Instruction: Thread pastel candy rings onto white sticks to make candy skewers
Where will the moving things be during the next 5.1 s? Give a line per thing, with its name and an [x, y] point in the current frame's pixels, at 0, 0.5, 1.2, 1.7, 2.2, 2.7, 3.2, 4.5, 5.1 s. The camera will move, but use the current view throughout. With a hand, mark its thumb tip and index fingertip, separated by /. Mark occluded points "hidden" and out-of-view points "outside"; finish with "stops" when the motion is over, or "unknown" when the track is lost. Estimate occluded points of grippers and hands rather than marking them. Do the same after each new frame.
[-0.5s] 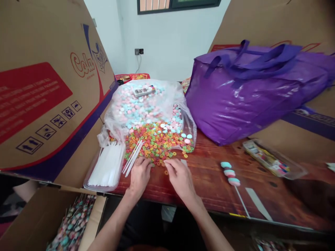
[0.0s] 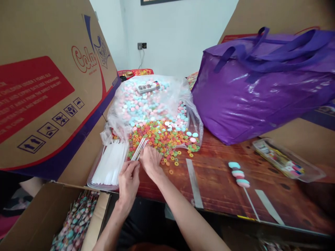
white stick: [143, 148] [148, 145] [197, 181] [195, 180] [189, 179] [182, 177] [176, 180] [195, 181] [191, 186]
blue and white marshmallow: hidden hidden hidden hidden [163, 118] [170, 158] [166, 164] [192, 175] [185, 180]
left hand: [137, 165]/[141, 163] [142, 166]/[144, 163] [171, 129]/[171, 130] [168, 124]/[170, 124] [168, 125]/[171, 122] [172, 158]/[171, 156] [166, 165]/[167, 161] [178, 160]/[181, 162] [187, 177]/[183, 174]
right hand: [143, 150]/[144, 151] [149, 147]/[147, 150] [194, 166]/[193, 175] [192, 167]/[189, 174] unknown

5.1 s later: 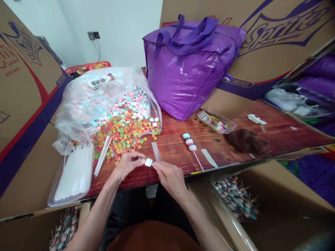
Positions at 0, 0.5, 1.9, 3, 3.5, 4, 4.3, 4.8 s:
white stick: [153, 165] [160, 155] [165, 154] [154, 162] [154, 166] [158, 162] [158, 162] [161, 156]
blue and white marshmallow: [149, 162] [159, 150] [163, 150] [152, 159] [151, 161] [156, 158] [155, 159] [159, 152]
yellow candy ring: [144, 160] [156, 146] [160, 146] [148, 155] [149, 156] [153, 154] [152, 154] [158, 149]
pink and white marshmallow: hidden hidden [154, 115] [141, 146] [147, 150] [148, 147] [148, 148] [157, 147]
left hand: [147, 159]/[146, 157] [154, 138]/[155, 143] [159, 122]/[162, 121] [143, 148]/[141, 142] [148, 152]/[148, 149] [149, 148]/[146, 146] [150, 150]/[149, 145] [156, 148]/[159, 145]
right hand: [157, 166]/[151, 170] [159, 153]/[158, 164] [165, 153]/[163, 162] [158, 165]/[151, 164] [156, 166]/[152, 172] [160, 163]/[156, 170] [159, 163]/[157, 171] [161, 156]/[159, 163]

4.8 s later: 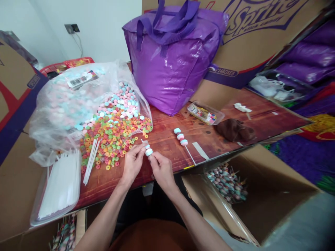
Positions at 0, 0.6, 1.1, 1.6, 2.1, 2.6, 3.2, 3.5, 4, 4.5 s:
white stick: [151, 156] [163, 153] [155, 158] [151, 161] [149, 163] [150, 164] [159, 151] [158, 151] [158, 151] [162, 151]
blue and white marshmallow: [149, 152] [160, 149] [152, 153] [148, 157] [147, 159] [147, 160] [156, 147] [156, 147] [156, 147] [160, 146]
yellow candy ring: [148, 149] [158, 145] [149, 150] [145, 154] [143, 156] [143, 157] [154, 144] [154, 144] [154, 143] [158, 142]
pink and white marshmallow: [147, 146] [155, 142] [147, 147] [141, 150] [139, 153] [140, 154] [151, 140] [152, 141] [151, 140] [156, 139]
orange candy ring: hidden hidden [143, 143] [137, 148] [135, 149] [136, 151] [149, 137] [150, 137] [149, 137] [154, 135]
left hand: [146, 148]/[149, 144] [146, 136]/[150, 137] [145, 143]/[144, 141] [137, 148]/[136, 143] [134, 148]/[134, 146] [137, 149]/[137, 148] [142, 124]/[145, 128] unknown
right hand: [152, 156]/[150, 163] [162, 153]/[161, 161] [156, 157]/[153, 164] [152, 160]/[151, 167] [151, 163]/[150, 170] [152, 164]/[150, 171] [157, 152]/[157, 160] [158, 152]/[157, 160] stops

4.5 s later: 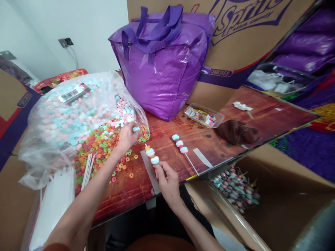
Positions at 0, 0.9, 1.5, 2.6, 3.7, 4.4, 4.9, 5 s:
white stick: [158, 165] [159, 168] [152, 178] [146, 176] [179, 163] stops
blue and white marshmallow: [155, 160] [157, 163] [148, 175] [143, 172] [174, 156] stops
yellow candy ring: [152, 156] [154, 159] [145, 171] [141, 170] [173, 152] stops
pink and white marshmallow: [150, 153] [151, 155] [142, 167] [139, 167] [172, 149] stops
orange candy ring: [148, 149] [149, 151] [138, 164] [138, 166] [170, 146] stops
blue and white marshmallow: [136, 129] [142, 152] [131, 158] [138, 162] [169, 143] stops
white stick: hidden hidden hidden hidden [84, 174] [147, 168] stops
left hand: [137, 132]/[138, 129] [141, 157]/[141, 156] [132, 161]/[131, 157] [135, 168]/[137, 162] [84, 171]/[86, 168] [122, 127]/[128, 126] [128, 122]/[129, 123] [129, 122]/[130, 123]
right hand: [157, 165]/[155, 174] [158, 171]/[158, 181] [151, 181]/[152, 190] [144, 177]/[145, 186] [129, 189]/[123, 188] [148, 168]/[144, 170] stops

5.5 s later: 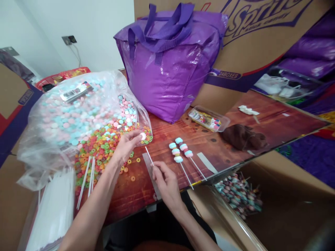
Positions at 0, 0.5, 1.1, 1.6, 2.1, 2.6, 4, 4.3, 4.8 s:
white stick: [153, 165] [146, 175] [141, 181] [151, 176] [148, 178] [146, 178] [151, 185] [151, 183] [155, 180]
pink marshmallow: [142, 136] [134, 158] [133, 171] [147, 167] [143, 170] [140, 170] [147, 179] [147, 178] [151, 174]
yellow-green candy ring: hidden hidden hidden hidden hidden [135, 162] [143, 174] [143, 173] [148, 169]
left hand: [144, 135]/[142, 132] [137, 159]/[136, 153] [136, 173]/[136, 168] [135, 160]/[140, 159] [129, 155]/[131, 154] [134, 162]/[134, 163] [93, 157]/[98, 153] [109, 132]/[113, 129] [128, 131]/[130, 130]
right hand: [154, 167]/[149, 168] [150, 179]/[142, 173] [141, 182]/[134, 178] [154, 176]/[149, 181] [150, 179]/[146, 185] [148, 180]/[144, 186] [151, 185]/[149, 189] [152, 184]/[149, 188] [156, 180]/[153, 186]

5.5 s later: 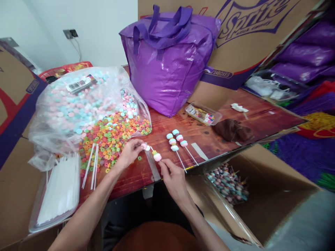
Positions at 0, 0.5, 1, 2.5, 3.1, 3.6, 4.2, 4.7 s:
white stick: [161, 162] [162, 160] [160, 160] [141, 156] [155, 161] [148, 166] [141, 171] [135, 182]
pink marshmallow: [158, 158] [159, 155] [156, 155] [137, 152] [151, 157] [145, 163] [137, 168] [131, 179]
yellow-green candy ring: [154, 153] [156, 150] [154, 151] [135, 150] [149, 154] [142, 160] [133, 166] [128, 176]
pink and white marshmallow: [146, 146] [144, 146] [141, 146] [133, 148] [147, 151] [140, 157] [130, 164] [126, 175]
orange candy ring: hidden hidden hidden hidden hidden hidden [124, 161] [121, 173]
left hand: [144, 147]/[146, 147] [146, 146]/[146, 148] [143, 145]/[140, 146] [132, 149]/[136, 145] [137, 159]/[141, 158] [132, 163]/[136, 161] [123, 161]/[124, 157] [125, 174]/[126, 174]
right hand: [161, 162]/[157, 167] [163, 161]/[159, 166] [161, 161]/[157, 166] [141, 155]/[138, 161] [154, 160]/[155, 168] [150, 166]/[147, 171] [143, 171]/[140, 177] [135, 181]/[136, 192]

